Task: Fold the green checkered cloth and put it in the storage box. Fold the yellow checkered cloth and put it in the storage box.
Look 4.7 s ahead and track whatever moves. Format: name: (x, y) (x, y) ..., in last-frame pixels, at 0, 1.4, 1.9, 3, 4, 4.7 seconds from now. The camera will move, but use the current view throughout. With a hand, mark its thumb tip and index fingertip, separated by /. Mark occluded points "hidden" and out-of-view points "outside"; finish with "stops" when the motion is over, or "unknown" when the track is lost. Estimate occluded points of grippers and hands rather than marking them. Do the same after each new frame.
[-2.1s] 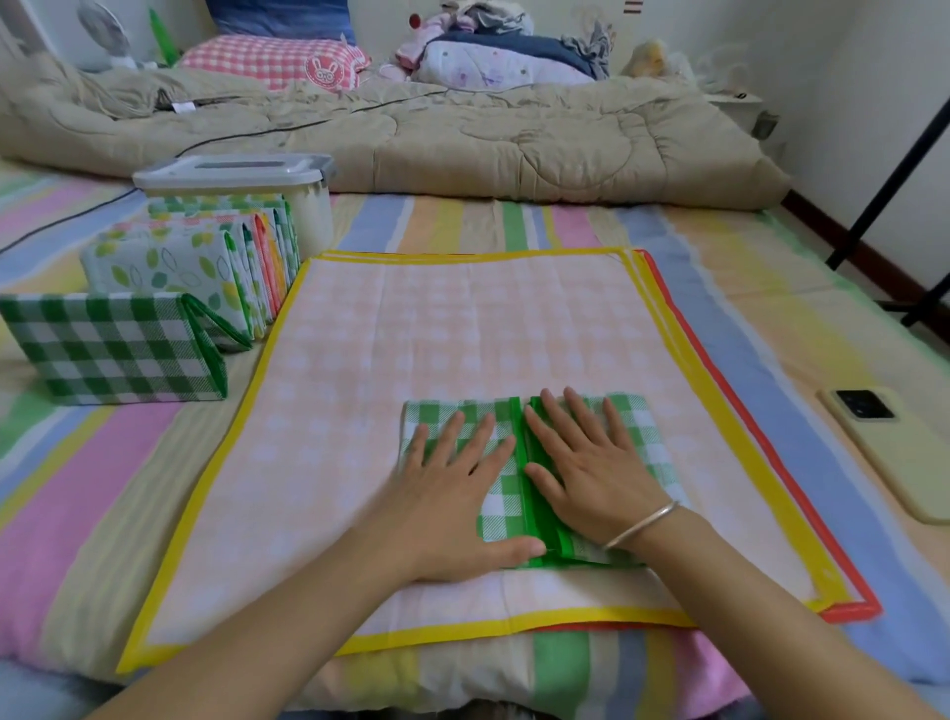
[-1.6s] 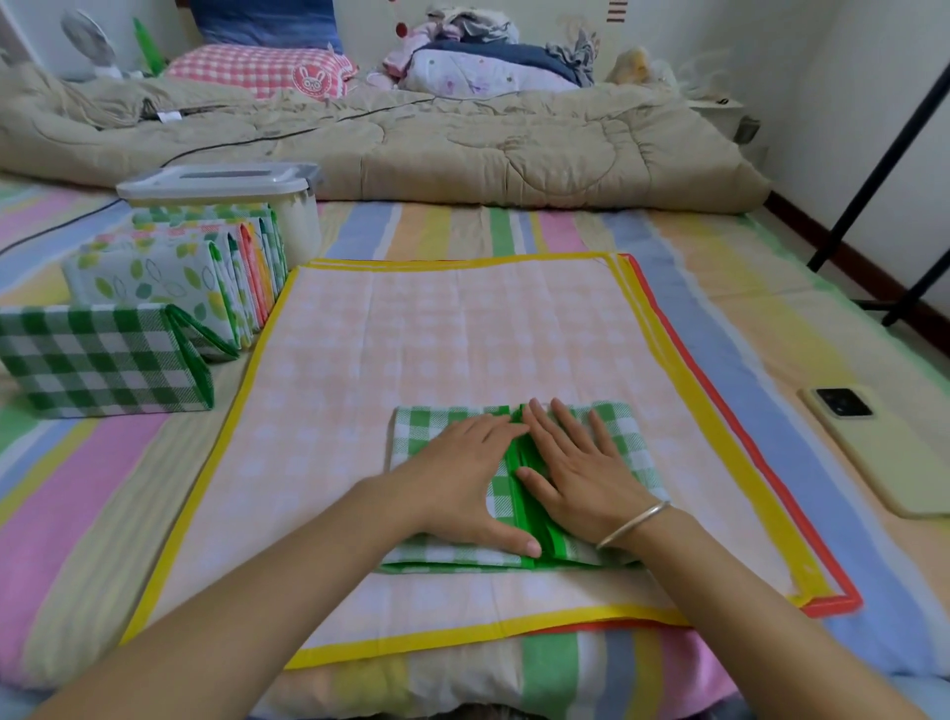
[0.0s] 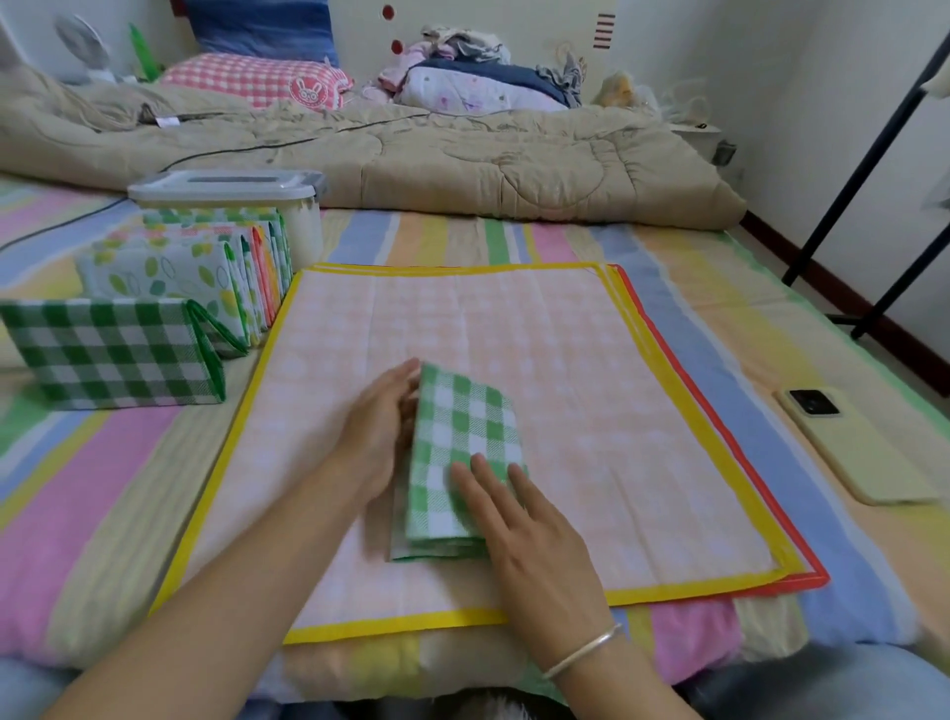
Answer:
green checkered cloth: (460, 460) (443, 463) (276, 405) (195, 297) (143, 318) (143, 318)
left hand: (420, 378)/(442, 370) (406, 437)/(379, 387) (212, 391)/(172, 347) (144, 306)/(123, 283) (123, 362)/(41, 303) (469, 637)/(466, 512)
right hand: (503, 539)/(460, 477) (485, 464)/(488, 446) (354, 372)/(327, 350) (269, 308)/(284, 257) (237, 378)/(271, 301) (504, 623)/(491, 518)

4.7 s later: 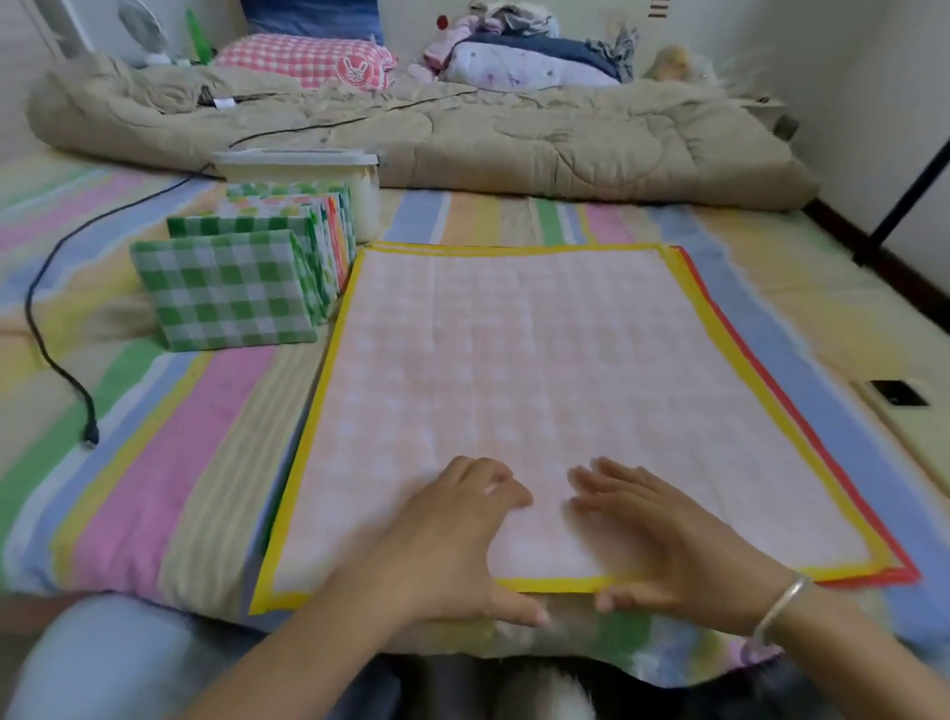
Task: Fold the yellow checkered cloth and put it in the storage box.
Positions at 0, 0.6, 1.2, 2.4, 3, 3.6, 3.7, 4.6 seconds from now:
yellow checkered cloth: (542, 393) (545, 392) (549, 416) (540, 417) (542, 407) (529, 414) (527, 416) (517, 428)
left hand: (547, 607)/(537, 488) (530, 551)/(531, 498) (521, 383)/(519, 330) (494, 432)/(484, 376) (474, 423)/(482, 384) (492, 393)/(507, 393) (533, 404)/(545, 404) (544, 422)/(561, 408)
right hand: (585, 595)/(563, 495) (611, 502)/(611, 519) (605, 378)/(621, 385) (559, 385)/(568, 361) (683, 445)/(706, 398) (654, 411)/(688, 392) (624, 379)/(646, 352) (551, 290)/(537, 262)

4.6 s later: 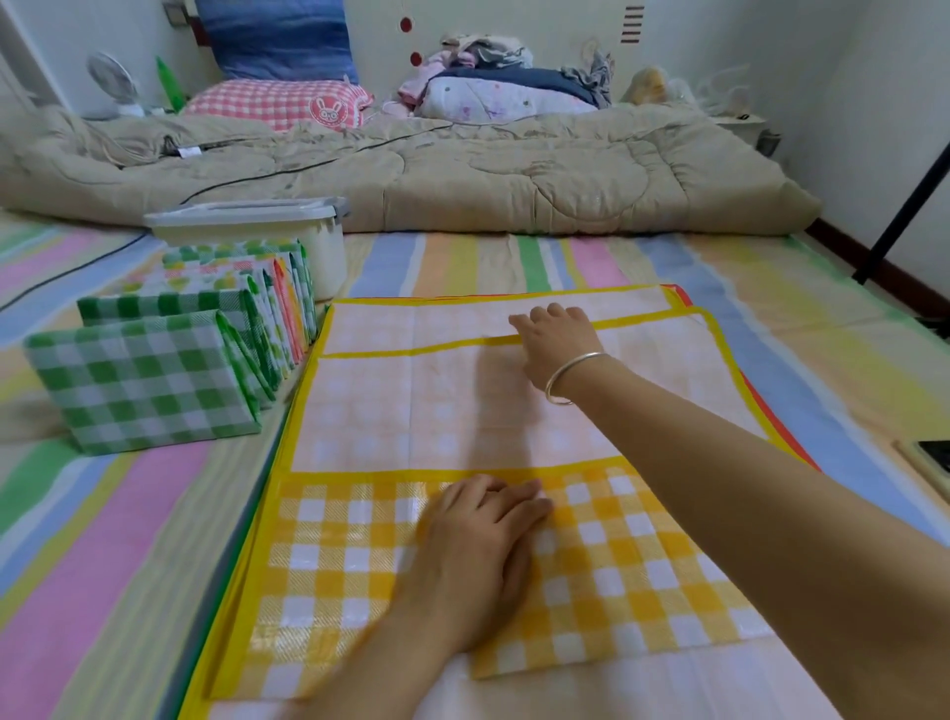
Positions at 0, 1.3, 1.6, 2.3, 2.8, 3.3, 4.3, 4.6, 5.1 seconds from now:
yellow checkered cloth: (512, 482) (555, 562) (554, 562) (590, 552) (587, 549) (578, 548) (519, 534) (507, 544) (487, 556)
left hand: (532, 526)/(553, 503) (524, 687)/(516, 645) (462, 527)/(443, 462) (428, 534)/(352, 455) (340, 481)/(320, 456) (322, 500)/(257, 511) (657, 543)/(636, 475) (701, 593)/(638, 495) (703, 590)/(649, 482)
right hand: (535, 347)/(518, 315) (603, 669)/(596, 659) (589, 659)/(615, 671) (471, 509)/(516, 437) (507, 487)/(558, 430) (507, 487)/(560, 429) (708, 458)/(717, 429) (709, 435)/(758, 437) (688, 440)/(695, 454)

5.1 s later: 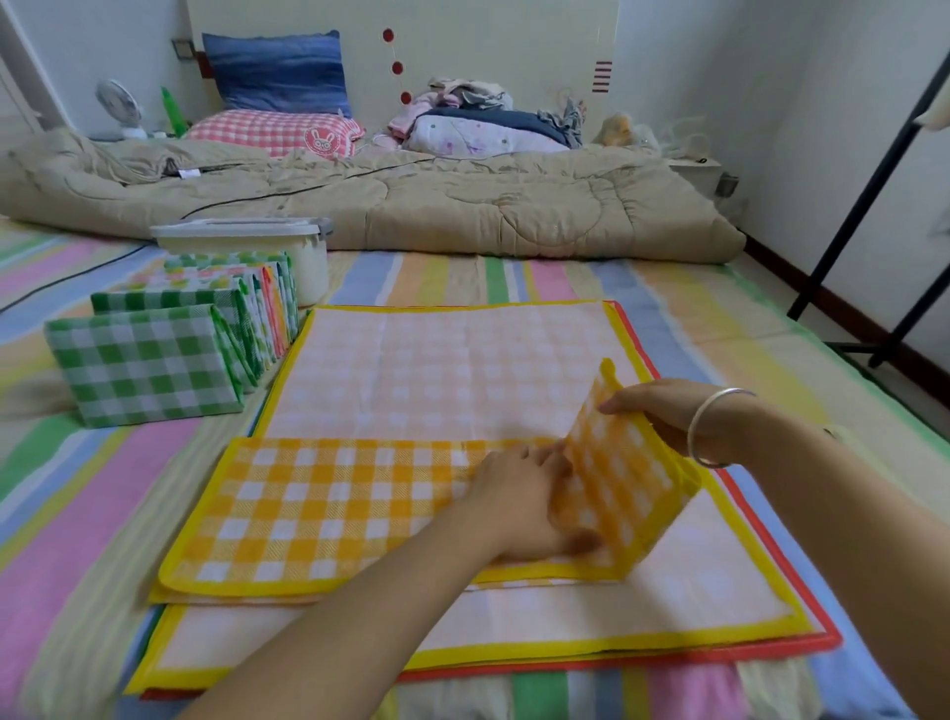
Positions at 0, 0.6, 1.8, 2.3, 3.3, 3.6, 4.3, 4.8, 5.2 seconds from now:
yellow checkered cloth: (430, 512) (396, 512) (393, 505) (400, 514) (407, 519) (420, 513) (458, 514) (467, 512) (466, 515)
left hand: (601, 535)/(570, 456) (462, 475)/(469, 446) (493, 570)/(484, 486) (297, 449)/(291, 433) (230, 508)/(182, 519) (270, 462)/(214, 474) (462, 473)/(413, 489) (437, 531)/(419, 433) (445, 581)/(443, 462)
right hand: (594, 415)/(603, 429) (468, 466)/(492, 480) (451, 444)/(459, 403) (346, 514)/(348, 444) (317, 563)/(325, 467) (313, 596)/(327, 456) (460, 412)/(464, 460) (458, 454)/(469, 458) (460, 461)/(464, 413)

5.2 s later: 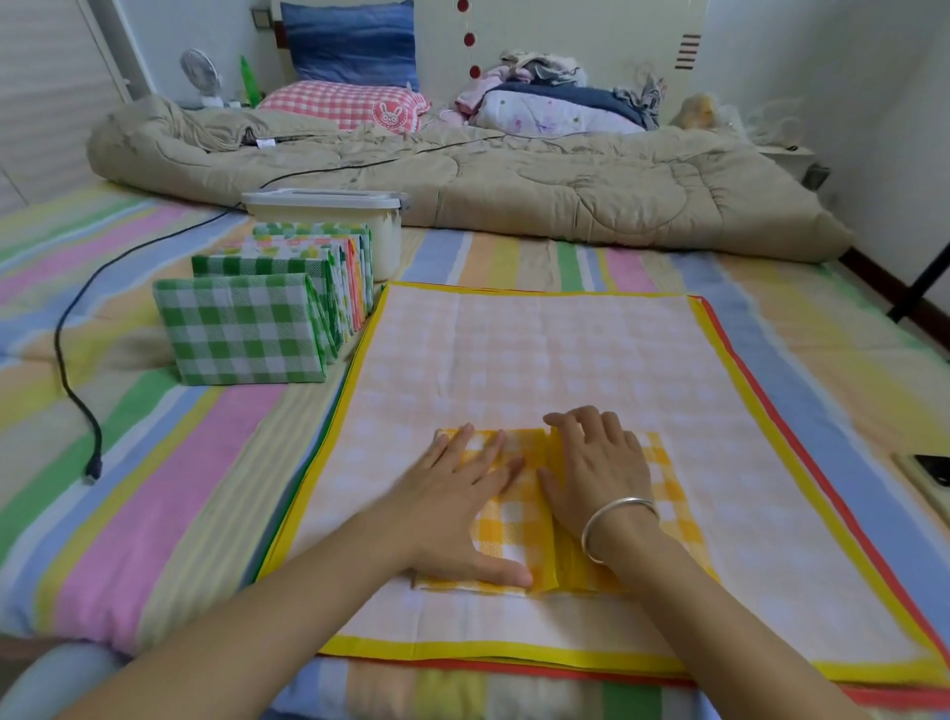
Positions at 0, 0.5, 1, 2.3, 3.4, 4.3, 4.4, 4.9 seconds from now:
yellow checkered cloth: (546, 508) (558, 510) (556, 511) (500, 488) (567, 495) (499, 517) (499, 524) (500, 531)
left hand: (525, 573)/(522, 451) (564, 580)/(536, 450) (577, 577)/(556, 452) (465, 439)/(488, 424) (576, 562)/(539, 500) (498, 492)/(488, 421) (499, 507)/(486, 432) (510, 597)/(488, 446)
right hand: (541, 452)/(547, 403) (538, 484)/(534, 423) (567, 474)/(552, 417) (528, 576)/(493, 501) (602, 522)/(590, 531) (564, 563)/(543, 522) (564, 586)/(549, 548) (560, 534)/(574, 544)

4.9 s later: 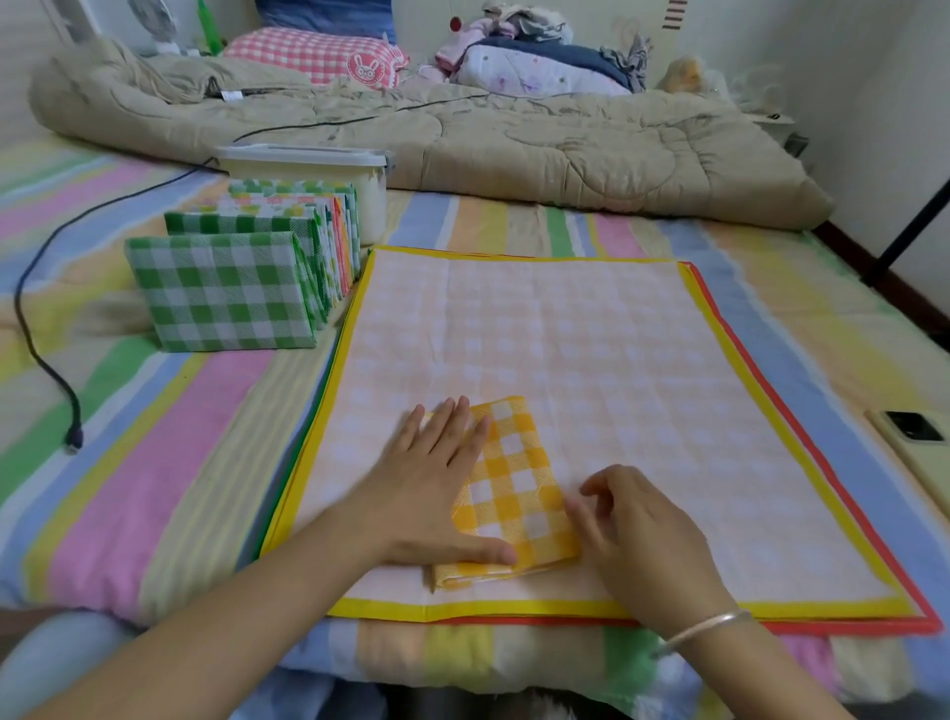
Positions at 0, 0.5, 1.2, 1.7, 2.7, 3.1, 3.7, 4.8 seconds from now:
yellow checkered cloth: (502, 490) (473, 435) (204, 313) (256, 281) (211, 318) stops
left hand: (512, 552)/(486, 409) (506, 458)/(408, 361) (206, 325)/(84, 289) (252, 293)/(165, 252) (210, 357)/(112, 292) (379, 438)/(392, 434) (511, 570)/(515, 533) (527, 434)/(517, 423)
right hand: (561, 491)/(574, 501) (530, 453)/(535, 431) (278, 291)/(275, 262) (323, 259)/(337, 238) (289, 329)/(314, 276) (412, 413)/(405, 406) (596, 598)/(587, 560) (589, 359)/(587, 364)

